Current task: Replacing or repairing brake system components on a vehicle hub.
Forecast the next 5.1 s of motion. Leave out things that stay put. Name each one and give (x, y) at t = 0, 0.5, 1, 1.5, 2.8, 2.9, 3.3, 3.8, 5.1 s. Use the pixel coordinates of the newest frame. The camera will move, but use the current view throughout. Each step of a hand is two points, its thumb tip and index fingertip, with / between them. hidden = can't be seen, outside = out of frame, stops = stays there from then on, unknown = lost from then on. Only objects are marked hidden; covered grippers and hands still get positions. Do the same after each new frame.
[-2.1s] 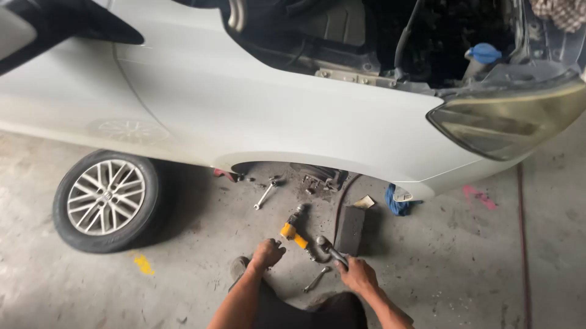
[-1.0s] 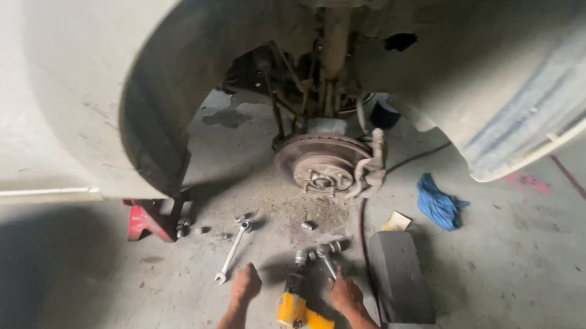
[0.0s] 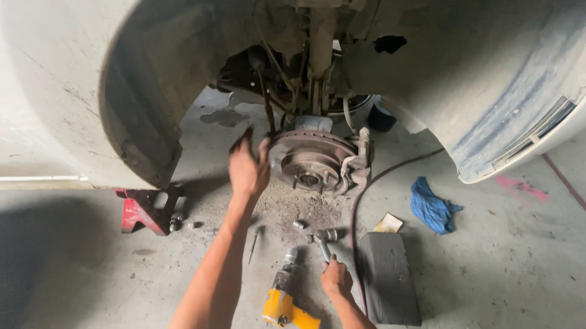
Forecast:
ball-peen hammer: (326, 251) (320, 266) (320, 266) (320, 266) (320, 266) (320, 266) (320, 266) (320, 266) (344, 271)
brake rotor and hub assembly: (312, 163) (311, 157) (309, 162) (310, 159) (306, 175) (305, 177) (309, 178) (337, 177) (313, 163)
left hand: (266, 139)/(250, 126) (302, 132)/(290, 126) (284, 84)/(282, 94) (280, 90)/(281, 97) (269, 135)/(276, 140) (267, 134)/(274, 138) (258, 150)/(266, 154) (272, 183)/(264, 190) (248, 112)/(252, 118)
right hand: (325, 263)/(331, 262) (367, 179)/(366, 182) (363, 147)/(366, 135) (373, 143)/(373, 137) (373, 162)/(372, 158) (372, 165)/(372, 162) (374, 171)/(372, 161) (421, 178)/(423, 174) (342, 284)/(336, 300)

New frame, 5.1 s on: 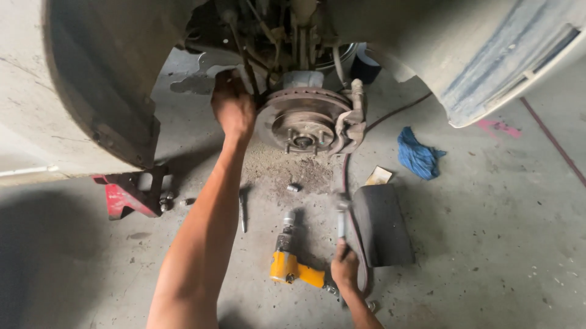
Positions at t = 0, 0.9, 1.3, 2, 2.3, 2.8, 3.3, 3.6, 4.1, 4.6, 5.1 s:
ball-peen hammer: (342, 222) (318, 214) (316, 217) (316, 217) (316, 217) (316, 217) (316, 217) (316, 217) (320, 220) (317, 222) (333, 211)
steel punch: (243, 213) (243, 213) (243, 213) (243, 213) (243, 213) (243, 213) (243, 213) (243, 213) (243, 213) (245, 213) (260, 186)
left hand: (231, 72)/(235, 79) (306, 102)/(292, 85) (297, 128)/(289, 141) (298, 140)/(307, 141) (291, 145)/(310, 144) (306, 101)/(299, 78) (280, 107)/(264, 65) (248, 150)/(215, 115) (226, 182)/(217, 182) (241, 198)/(239, 201) (283, 191)/(285, 180)
right hand: (341, 234)/(336, 249) (322, 228)/(329, 239) (329, 161)/(310, 167) (328, 136)/(317, 157) (301, 132)/(303, 136) (328, 103)/(334, 88) (342, 100)/(346, 91) (365, 113)/(366, 111) (319, 231)/(327, 222) (316, 233)/(326, 224) (325, 218)/(330, 228)

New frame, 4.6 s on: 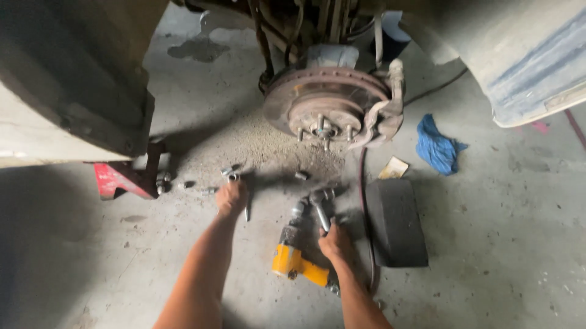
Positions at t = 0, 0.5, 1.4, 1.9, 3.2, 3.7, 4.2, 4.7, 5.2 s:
ball-peen hammer: (323, 217) (342, 209) (344, 205) (339, 214) (339, 160) stops
steel punch: (247, 207) (265, 181) (330, 91) (298, 75) (263, 219) stops
yellow air impact wrench: (287, 254) (287, 254) (287, 254) (287, 254) (287, 257) (287, 255) (284, 256) (297, 238) (309, 229)
brake rotor and hub assembly: (327, 107) (327, 107) (312, 105) (303, 104) (323, 103) stops
red air hose: (362, 181) (362, 181) (362, 181) (362, 181) (362, 181) (362, 181) (362, 181) (368, 196) (373, 187)
left hand: (243, 186)/(240, 187) (289, 184)/(292, 171) (404, 136)/(385, 127) (385, 109)/(362, 104) (304, 216)/(290, 203) (303, 216)/(289, 201) (300, 215)/(288, 201) (314, 185)/(318, 188) (329, 172)/(330, 171)
right hand: (321, 227)/(331, 218) (333, 215)/(338, 227) (344, 208)/(346, 222) (337, 216)/(339, 232) (320, 264)/(315, 240) (298, 273)/(305, 247) (295, 278)/(303, 250) (297, 249)/(309, 235) (317, 231)/(324, 222)

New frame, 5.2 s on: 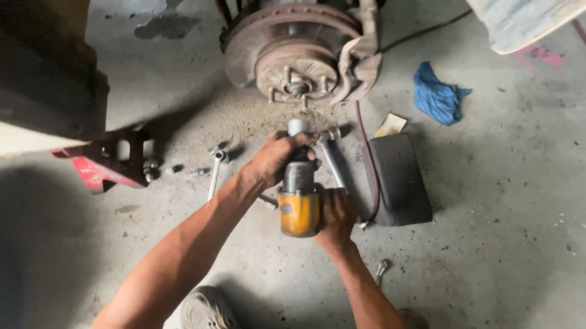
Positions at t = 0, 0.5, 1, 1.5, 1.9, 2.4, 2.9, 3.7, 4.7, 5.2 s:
yellow air impact wrench: (299, 202) (300, 170) (303, 169) (303, 166) (304, 171) (303, 171) (310, 186) (306, 186) (307, 173) (297, 178)
red air hose: (368, 151) (363, 148) (375, 142) (348, 138) (336, 139) (350, 128) (343, 131) (327, 135) (327, 124) (323, 128)
left hand: (313, 139)/(316, 139) (294, 105)/(306, 110) (270, 95)/(283, 111) (275, 100)/(277, 94) (272, 99)/(281, 95) (285, 111)/(302, 100) (288, 112)/(309, 103) (300, 105)/(331, 100) (292, 114)/(329, 103) (295, 110)/(311, 111)
right hand: (310, 204)/(316, 193) (307, 185)/(322, 162) (313, 180)/(326, 163) (299, 185)/(308, 174) (294, 188)/(301, 179) (291, 187)/(301, 175) (331, 189)/(299, 187) (309, 197)/(307, 193) (294, 195)/(299, 177) (291, 192)/(298, 185)

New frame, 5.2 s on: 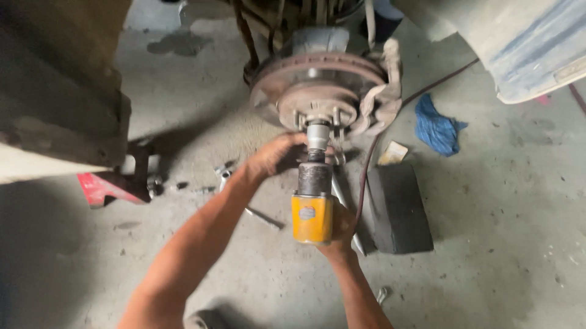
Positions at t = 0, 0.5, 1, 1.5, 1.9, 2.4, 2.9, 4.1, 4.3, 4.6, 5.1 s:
ball-peen hammer: (337, 186) (337, 186) (331, 175) (309, 184) (347, 244) (398, 225) (427, 192) (393, 141) (521, 149) (347, 170) (502, 163)
steel punch: (263, 218) (263, 218) (263, 218) (263, 218) (264, 207) (330, 134) (333, 122) (323, 120) (330, 118) (334, 118) (329, 109)
yellow air impact wrench: (312, 205) (302, 248) (292, 255) stops
red air hose: (364, 174) (368, 178) (346, 198) stops
left hand: (312, 136)/(325, 135) (309, 114)/(305, 123) (297, 125)/(319, 126) (288, 142)/(321, 165) (275, 213)/(270, 220) (329, 130)/(325, 115) (324, 122)/(334, 100) (312, 111)/(342, 84) (314, 118)/(341, 95) (304, 123)/(328, 100) (344, 116)/(338, 104)
right hand: (300, 214)/(308, 208) (314, 262)/(321, 243) (330, 199)/(346, 187) (337, 183)/(336, 192) (361, 204)/(357, 215) (401, 207)/(383, 210) (411, 213)/(405, 194) (367, 160)/(385, 164) (425, 178)/(435, 167) (345, 176)/(363, 168) (463, 196)/(453, 188)

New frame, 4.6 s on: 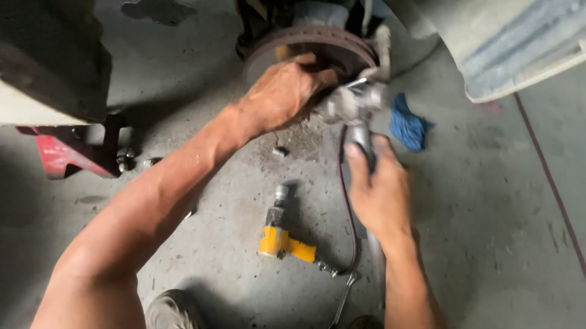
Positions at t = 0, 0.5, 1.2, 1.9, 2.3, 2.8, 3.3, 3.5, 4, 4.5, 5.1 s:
ball-peen hammer: (361, 135) (485, 144) (395, 119) (445, 124) (433, 128) (412, 108) (405, 87) (462, 82) (502, 91) (493, 89) (495, 100)
steel punch: (354, 84) (353, 73) (337, 87) (330, 69) (342, 80) (347, 77) (343, 87) (345, 76) (312, 92) (306, 93) (392, 108)
left hand: (311, 95)/(338, 73) (352, 91)/(348, 79) (339, 100)/(346, 75) (340, 88)/(339, 72) (340, 95)/(340, 84) (340, 87)/(342, 76) (340, 97)/(339, 91) (342, 89)/(346, 78) (323, 64)/(330, 50) (271, 71)/(315, 67) (374, 104)/(366, 110)
right hand: (352, 145)/(367, 141) (474, 154)/(458, 154) (383, 129)/(391, 128) (419, 130)/(423, 141) (415, 134)/(419, 146) (397, 117)/(404, 124) (395, 100)/(411, 109) (448, 92)/(452, 108) (490, 82)/(483, 108) (477, 88)/(475, 113) (481, 92)/(472, 111)

